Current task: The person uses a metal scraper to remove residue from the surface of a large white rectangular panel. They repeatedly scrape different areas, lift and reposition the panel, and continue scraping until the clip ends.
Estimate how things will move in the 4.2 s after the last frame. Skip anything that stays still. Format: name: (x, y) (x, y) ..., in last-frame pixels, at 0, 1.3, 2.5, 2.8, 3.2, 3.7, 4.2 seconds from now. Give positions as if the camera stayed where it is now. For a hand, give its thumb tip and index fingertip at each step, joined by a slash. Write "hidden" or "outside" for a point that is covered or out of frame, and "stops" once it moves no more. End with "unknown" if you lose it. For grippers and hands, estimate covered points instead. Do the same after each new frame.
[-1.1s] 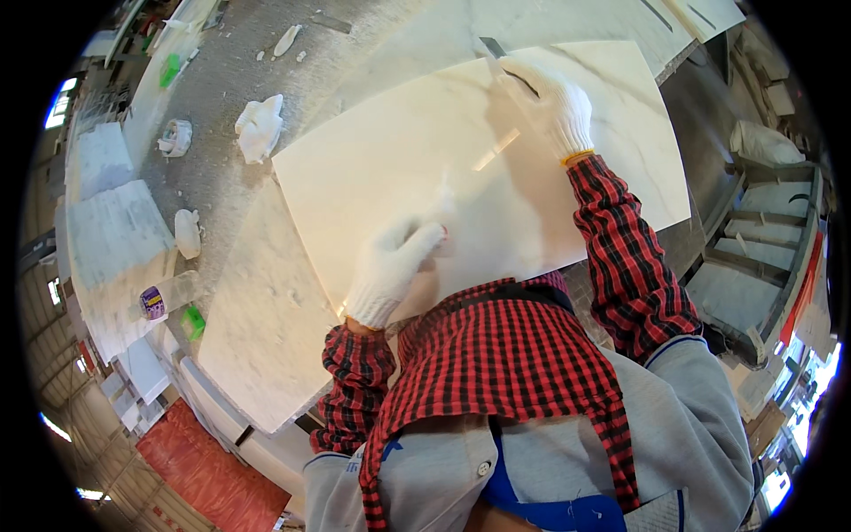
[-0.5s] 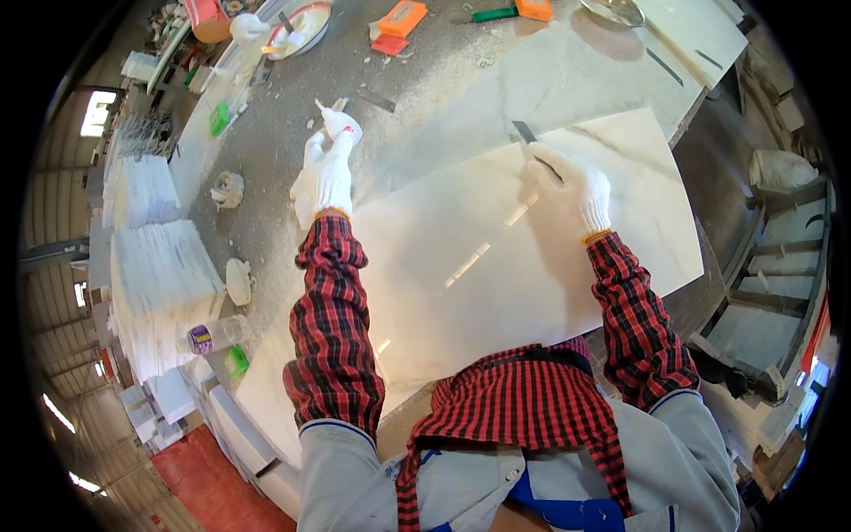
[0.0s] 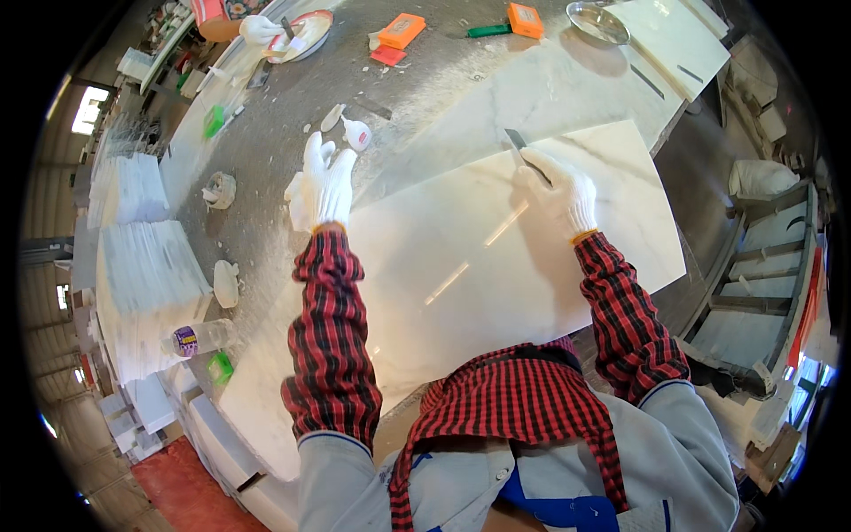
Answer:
flat metal scraper blade: (524, 150) (601, 10) (563, 159) (521, 280) (534, 278) (571, 256) (575, 258)
left hand: (346, 156)/(314, 142) (479, 240)/(470, 215) (463, 324)/(438, 299) (463, 346)/(436, 322) (461, 356)/(439, 331) (488, 345)/(493, 313) (482, 346)/(480, 312)
right hand: (523, 171)/(524, 154) (612, 9)/(606, 6) (592, 169)/(577, 159) (546, 286)/(534, 276) (555, 297)/(547, 281) (591, 278)/(588, 264) (593, 278)/(592, 265)

